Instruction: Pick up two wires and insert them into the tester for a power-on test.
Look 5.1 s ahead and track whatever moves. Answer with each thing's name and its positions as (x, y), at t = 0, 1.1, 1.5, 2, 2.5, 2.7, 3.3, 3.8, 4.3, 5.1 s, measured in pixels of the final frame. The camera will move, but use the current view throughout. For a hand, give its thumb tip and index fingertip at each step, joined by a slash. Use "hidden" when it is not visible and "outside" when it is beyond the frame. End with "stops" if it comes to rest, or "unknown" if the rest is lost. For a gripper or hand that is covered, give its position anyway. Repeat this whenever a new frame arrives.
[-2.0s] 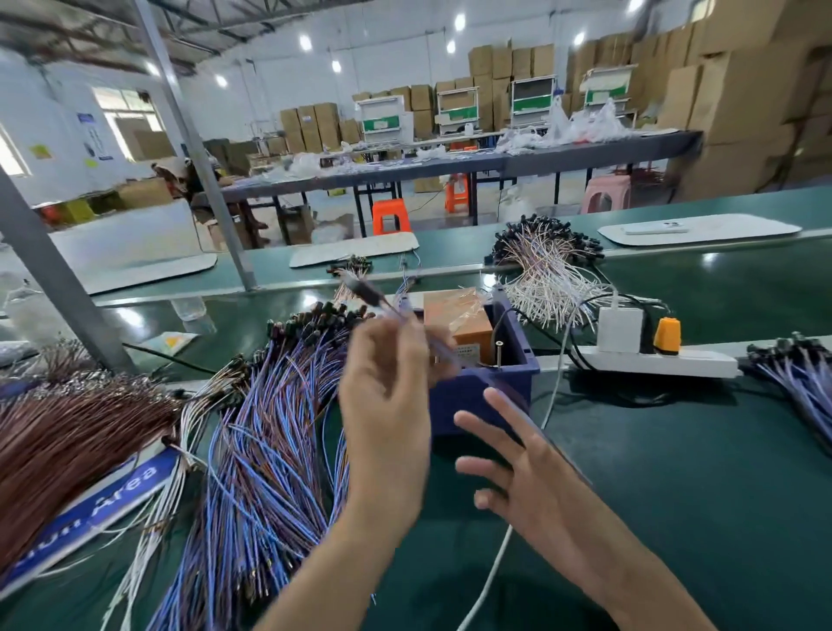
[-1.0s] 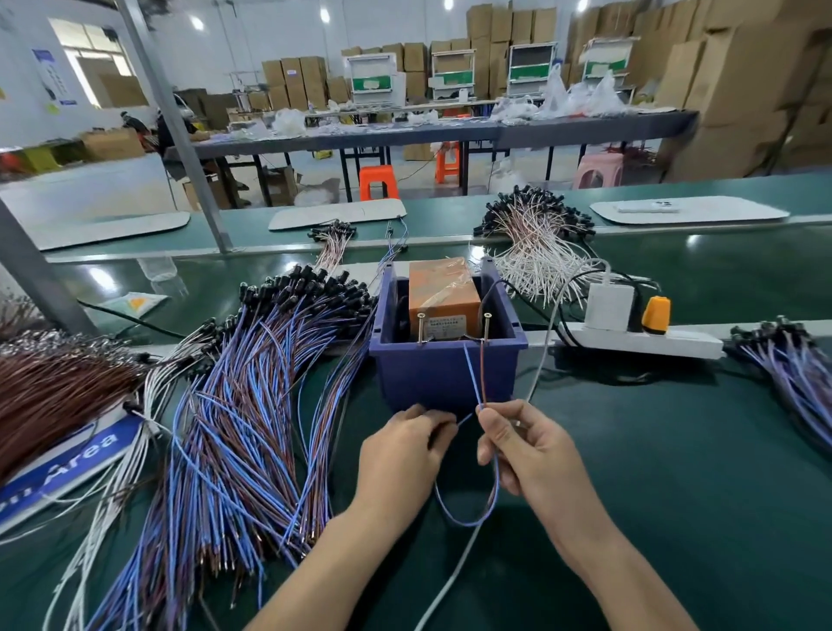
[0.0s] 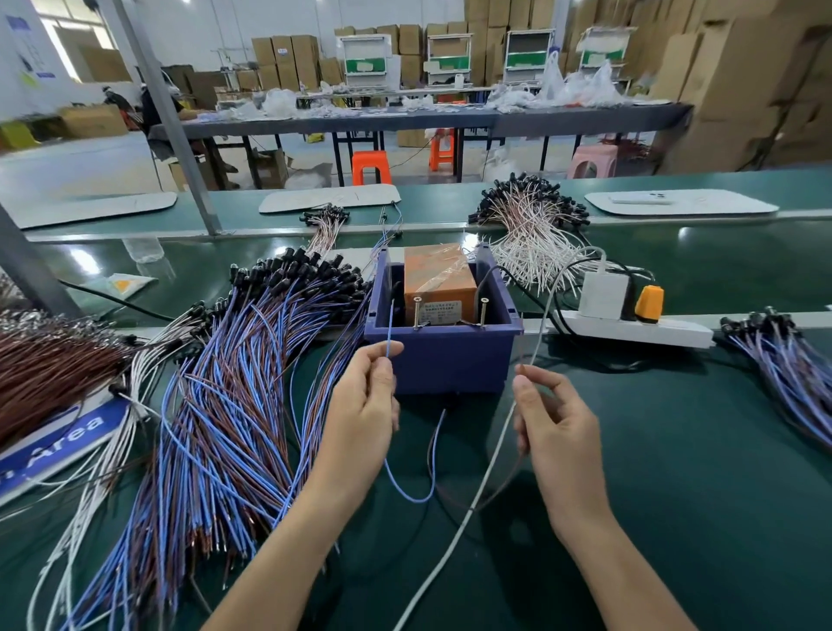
blue and brown wire pair with bulb: (419, 501) (418, 501) (419, 503) (421, 502) (420, 503) (422, 502) (499, 512) (523, 485) (540, 458) outside
left hand: (380, 359)/(402, 348) (376, 365)/(386, 357) (378, 365)/(389, 359) (379, 367)/(389, 358) (377, 364)/(387, 358) (371, 355)/(379, 355) (448, 389)/(449, 400) (475, 433)/(455, 440) (453, 422)/(414, 459) (663, 342)/(648, 338)
right hand: (520, 378)/(513, 372) (519, 379)/(508, 368) (519, 378)/(508, 362) (515, 377)/(500, 365) (517, 378)/(502, 365) (521, 375)/(514, 356) (480, 397)/(468, 398) (565, 372)/(558, 355) (657, 398)/(650, 386) outside

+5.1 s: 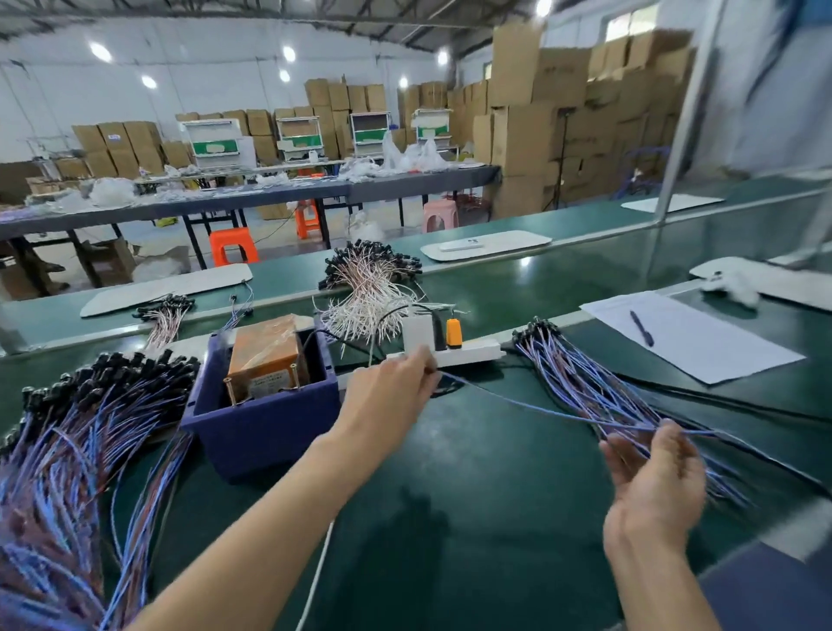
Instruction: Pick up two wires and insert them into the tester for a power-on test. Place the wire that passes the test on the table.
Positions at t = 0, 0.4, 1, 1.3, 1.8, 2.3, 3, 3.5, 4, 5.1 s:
left hand: (437, 365)/(429, 364) (512, 344)/(509, 310) (323, 467)/(344, 449) (257, 497)/(280, 488) (65, 436)/(83, 422) outside outside outside outside outside
right hand: (672, 423)/(667, 427) (598, 458)/(586, 449) (338, 451)/(315, 456) (284, 480)/(259, 488) (320, 454)/(295, 459) (319, 458)/(296, 463) (318, 457)/(291, 462) (320, 457)/(292, 462) (320, 458)/(293, 463) (321, 458)/(299, 462)

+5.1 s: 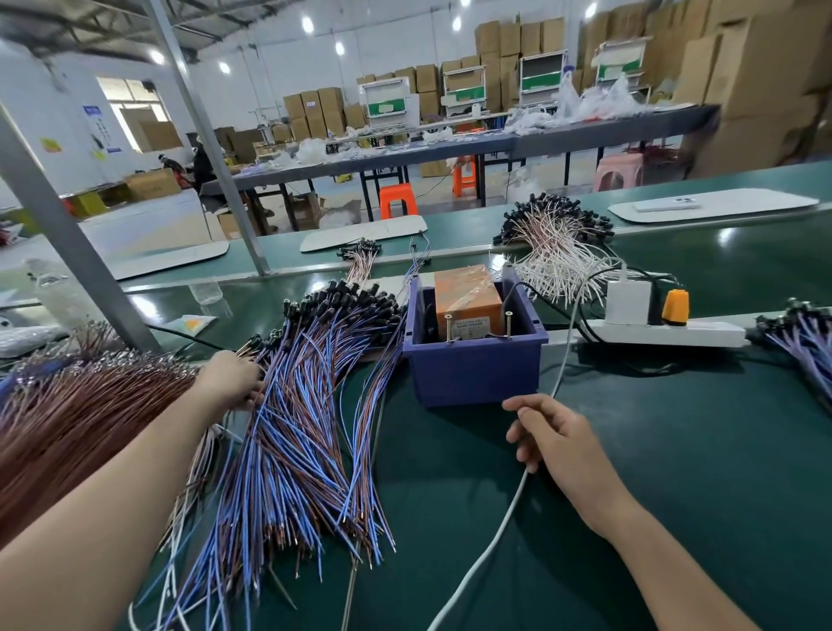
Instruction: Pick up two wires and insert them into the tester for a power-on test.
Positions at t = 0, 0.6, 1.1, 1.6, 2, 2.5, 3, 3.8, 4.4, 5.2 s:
blue and brown wire pair with bulb: hidden hidden (479, 369) (484, 415) (493, 466) (485, 496) (487, 491) (480, 509) (473, 506) (477, 489)
right hand: (522, 411)/(502, 410) (517, 405)/(496, 405) (510, 402)/(498, 369) (560, 386)/(545, 371) (581, 373)/(543, 382) (508, 412)/(485, 400) (500, 423)/(499, 429) (532, 400)/(524, 372) (528, 390)/(529, 367) (521, 389)/(519, 365)

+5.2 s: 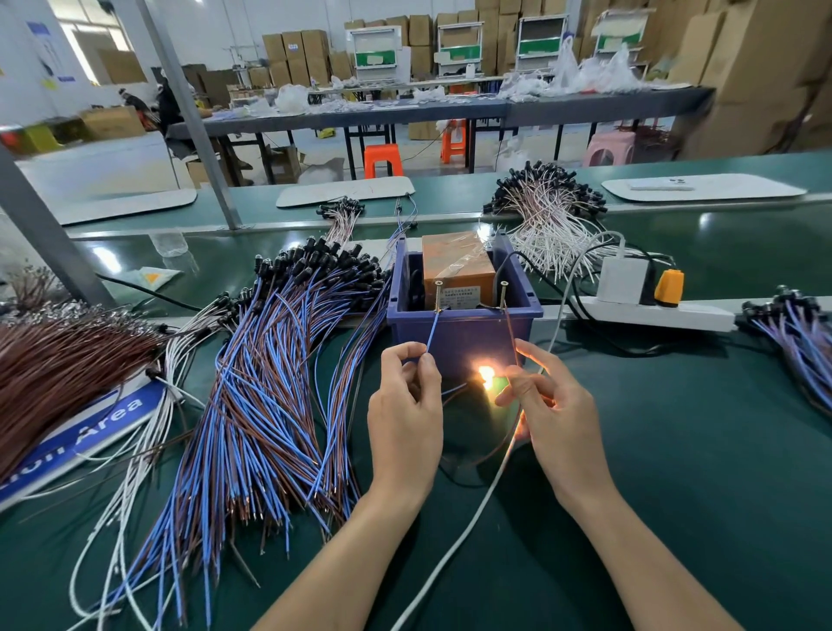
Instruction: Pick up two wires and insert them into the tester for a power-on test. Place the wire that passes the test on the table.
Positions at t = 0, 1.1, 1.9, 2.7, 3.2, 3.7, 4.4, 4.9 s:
blue and brown wire pair with bulb: (462, 468) (480, 408) (551, 458) (629, 413) outside (794, 402) stops
left hand: (428, 357)/(430, 357) (472, 375)/(469, 377) (529, 435)/(535, 438) (557, 402)/(549, 398) outside (695, 401)/(727, 378) (249, 293)/(243, 300) (247, 305)/(252, 321)
right hand: (512, 365)/(511, 339) (510, 376)/(502, 372) (640, 344)/(631, 336) (710, 423)/(695, 411) outside (718, 412)/(695, 405) (486, 387)/(468, 393) (493, 382)/(473, 385)

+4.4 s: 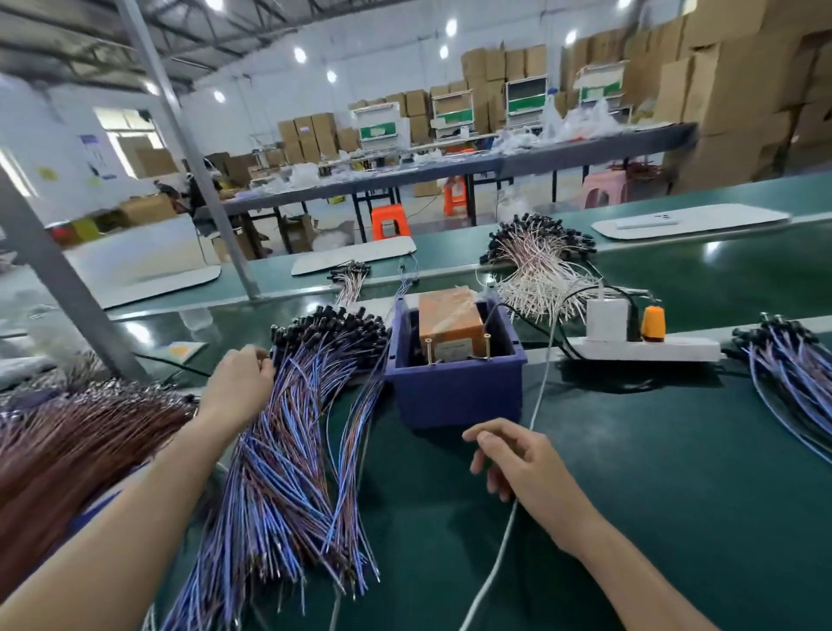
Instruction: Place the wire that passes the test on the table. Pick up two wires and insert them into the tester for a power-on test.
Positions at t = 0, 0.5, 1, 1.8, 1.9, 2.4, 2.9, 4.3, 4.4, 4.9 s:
blue and brown wire pair with bulb: hidden hidden (198, 148) (502, 423) (501, 436) (481, 496) (481, 437) (454, 494) stops
left hand: (266, 361)/(261, 367) (264, 372)/(269, 385) (192, 152)/(211, 161) (440, 403)/(450, 405) (456, 415)/(465, 416) (463, 434)/(463, 429) (476, 414)/(485, 409) (407, 399)/(411, 379) stops
right hand: (481, 433)/(463, 440) (488, 428)/(467, 432) (494, 427)/(472, 427) (555, 397)/(529, 391) (567, 392)/(533, 391) (511, 415)/(489, 421) (486, 428)/(465, 428) (512, 423)/(508, 387) (512, 421)/(506, 387) (507, 422)/(500, 385)

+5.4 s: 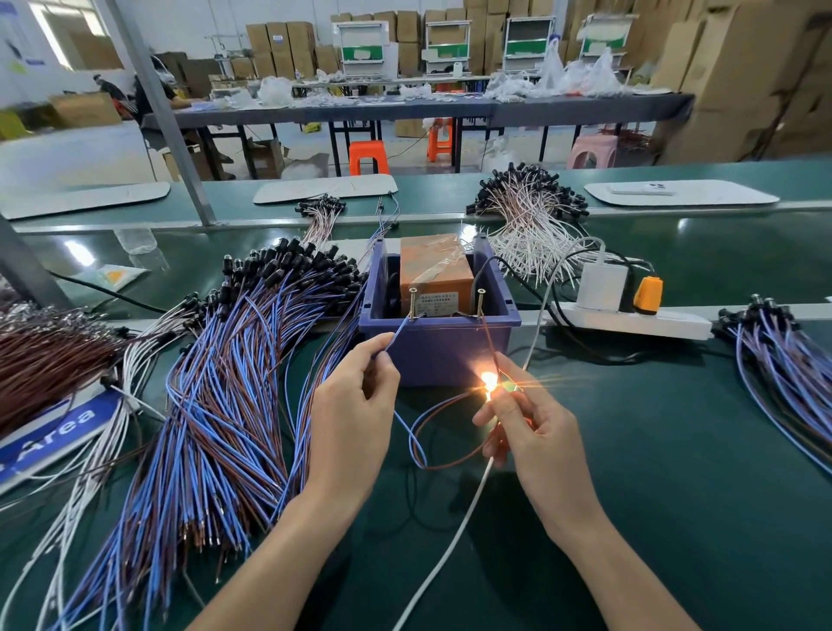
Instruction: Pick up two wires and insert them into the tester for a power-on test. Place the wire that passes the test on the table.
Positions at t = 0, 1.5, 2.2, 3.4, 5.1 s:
blue and brown wire pair with bulb: (424, 467) (549, 420) outside hidden hidden
left hand: (384, 356)/(392, 336) (507, 442)/(510, 440) outside (233, 321)/(223, 318) (355, 212)/(388, 223)
right hand: (494, 392)/(494, 349) (626, 368)/(626, 362) outside (479, 410)/(462, 411) (489, 417)/(474, 362)

